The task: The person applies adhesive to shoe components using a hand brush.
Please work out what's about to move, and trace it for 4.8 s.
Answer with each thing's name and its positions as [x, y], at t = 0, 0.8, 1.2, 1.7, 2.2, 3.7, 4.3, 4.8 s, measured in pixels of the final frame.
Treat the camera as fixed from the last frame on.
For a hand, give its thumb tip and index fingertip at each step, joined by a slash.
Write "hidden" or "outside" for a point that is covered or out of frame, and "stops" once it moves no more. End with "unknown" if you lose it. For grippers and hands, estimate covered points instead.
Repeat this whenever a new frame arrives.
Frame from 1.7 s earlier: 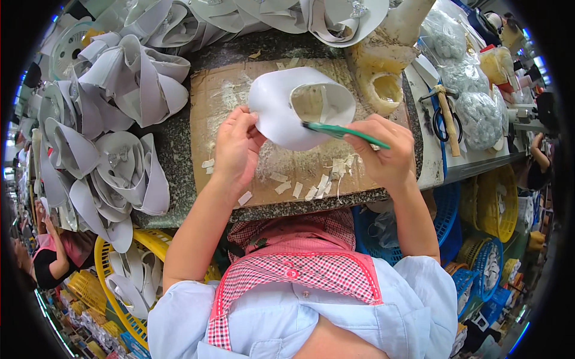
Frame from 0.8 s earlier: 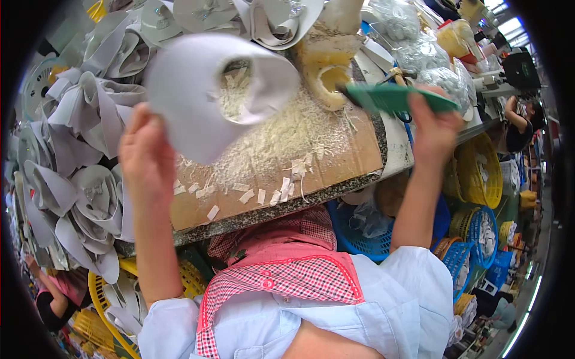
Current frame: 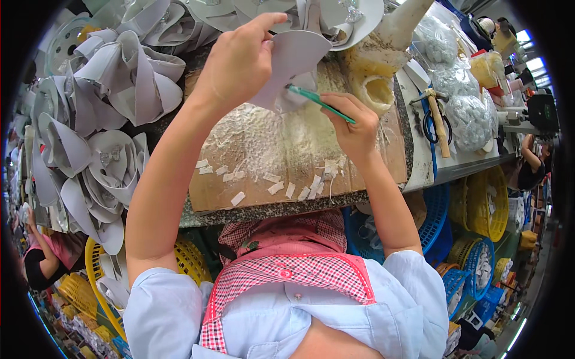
green glue brush: [320, 103] [394, 114] [327, 84] [328, 117] [271, 125] [363, 109] [369, 130] [362, 133]
white shoe upper: [289, 70] [272, 27] [306, 91] [278, 107] [279, 107] [134, 312] stops
white shoe upper: [65, 145] [65, 145] [65, 145] [65, 145] [65, 145] hidden [50, 153] [94, 81]
left hand: [263, 43]/[280, 18] [278, 76]/[302, 67] [300, 155]/[300, 148] [260, 158]/[269, 144] [256, 159]/[264, 147] [136, 332]/[127, 329] [71, 143]/[61, 149] [79, 81]/[100, 67]
right hand: [329, 110]/[327, 103] [408, 113]/[406, 103] [325, 82]/[325, 73] [334, 96]/[333, 94] [286, 120]/[278, 119] [386, 108]/[376, 95] [387, 120]/[380, 110] [381, 125]/[375, 114]

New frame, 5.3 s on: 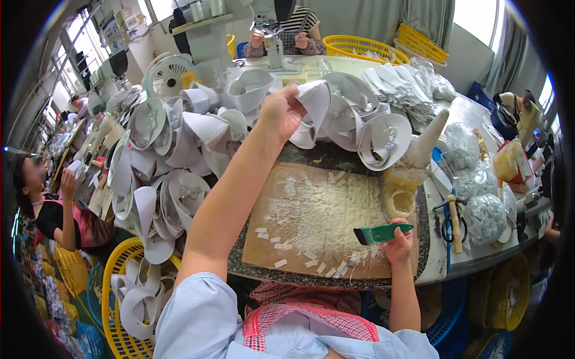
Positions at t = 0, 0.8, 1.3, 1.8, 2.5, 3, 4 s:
green glue brush: [381, 233] [390, 227] [393, 223] [401, 215] [388, 250] [374, 247] [373, 249]
white shoe upper: [310, 109] [314, 111] [248, 92] [211, 89] [283, 190] [284, 106] [320, 105]
left hand: [294, 84]/[302, 86] [309, 97]/[309, 96] [223, 100]/[227, 90] [191, 95]/[192, 90] [267, 183]/[278, 168] [286, 98]/[273, 90] [309, 93]/[304, 87]
right hand: [398, 229]/[395, 221] [407, 223]/[404, 216] [409, 219]/[407, 210] [417, 215]/[414, 204] [402, 237]/[400, 225] [394, 241]/[391, 233] [391, 243]/[388, 236]

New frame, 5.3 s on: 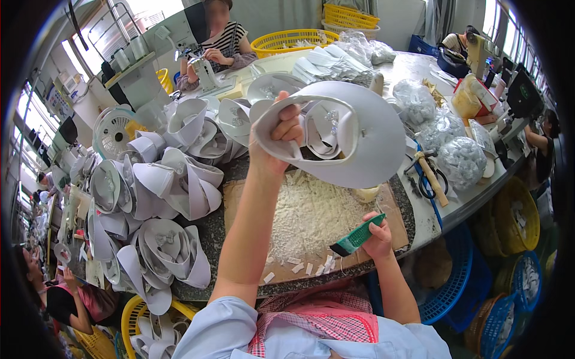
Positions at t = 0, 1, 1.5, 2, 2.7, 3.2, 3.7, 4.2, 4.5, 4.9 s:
green glue brush: [357, 237] [404, 217] [396, 171] [315, 210] [374, 177] [394, 171] [330, 203] [311, 196] [378, 190] [389, 188]
white shoe upper: [334, 133] [277, 217] [272, 210] [283, 228] [287, 227] [283, 211] [281, 214] [269, 206] [267, 203] [265, 196]
left hand: [274, 103]/[284, 92] [250, 238]/[249, 227] [264, 248]/[264, 230] [277, 254]/[279, 245] [273, 246]/[274, 238] [281, 227]/[281, 214] [246, 208]/[286, 207] [226, 204]/[275, 197] [273, 195]/[279, 201] [280, 236]/[279, 220]
right hand: [371, 225]/[367, 218] [422, 220]/[417, 211] [396, 174]/[390, 167] [327, 202]/[322, 197] [376, 177]/[373, 171] [394, 173]/[390, 168] [348, 199]/[345, 189] [320, 203]/[315, 194] [381, 190]/[382, 181] [405, 180]/[404, 174]

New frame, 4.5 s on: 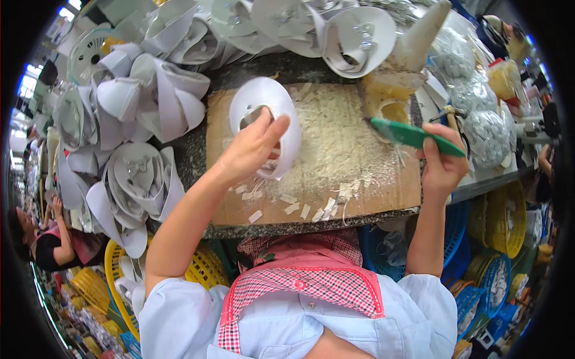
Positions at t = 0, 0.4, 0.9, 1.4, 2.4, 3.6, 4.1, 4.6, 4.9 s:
green glue brush: [413, 136] [420, 137] [355, 121] [340, 169] [358, 123] [346, 129] [359, 144] [412, 145] [426, 122]
white shoe upper: [265, 121] [262, 111] [300, 130] [297, 123] [302, 119] [302, 117] [306, 118] [334, 119] [273, 112]
left hand: [275, 113]/[280, 120] [276, 166]/[277, 145] [227, 109]/[308, 112] [213, 78]/[307, 91] [221, 68]/[309, 79] [260, 138]/[244, 124] [275, 135]/[277, 129] [301, 134]/[310, 124] [219, 120]/[228, 106]
right hand: [416, 138]/[420, 128] [441, 135]/[442, 128] [370, 135]/[374, 123] [365, 167]/[360, 165] [370, 112]/[365, 104] [359, 130]/[348, 129] [370, 147]/[364, 141] [417, 147]/[420, 139] [429, 130]/[430, 120]

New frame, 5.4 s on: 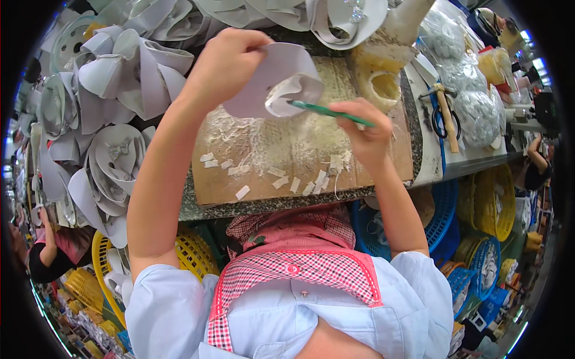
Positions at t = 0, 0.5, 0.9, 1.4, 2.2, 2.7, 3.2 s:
green glue brush: [329, 112] [304, 131] [392, 109] [328, 104] [278, 110] [315, 128] [361, 142]
white shoe upper: [274, 83] [287, 86] [288, 69] [300, 97] [278, 114] [278, 117] [263, 97]
left hand: [259, 55]/[268, 52] [266, 69]/[279, 58] [288, 136]/[290, 128] [310, 165]/[310, 154] [278, 172]/[282, 153] [276, 176]/[280, 160] [252, 117]/[250, 117]
right hand: [347, 114]/[345, 102] [321, 128]/[316, 121] [405, 108]/[405, 97] [334, 89]/[334, 82] [298, 117]/[285, 111] [314, 137]/[301, 135] [382, 128]/[378, 120]

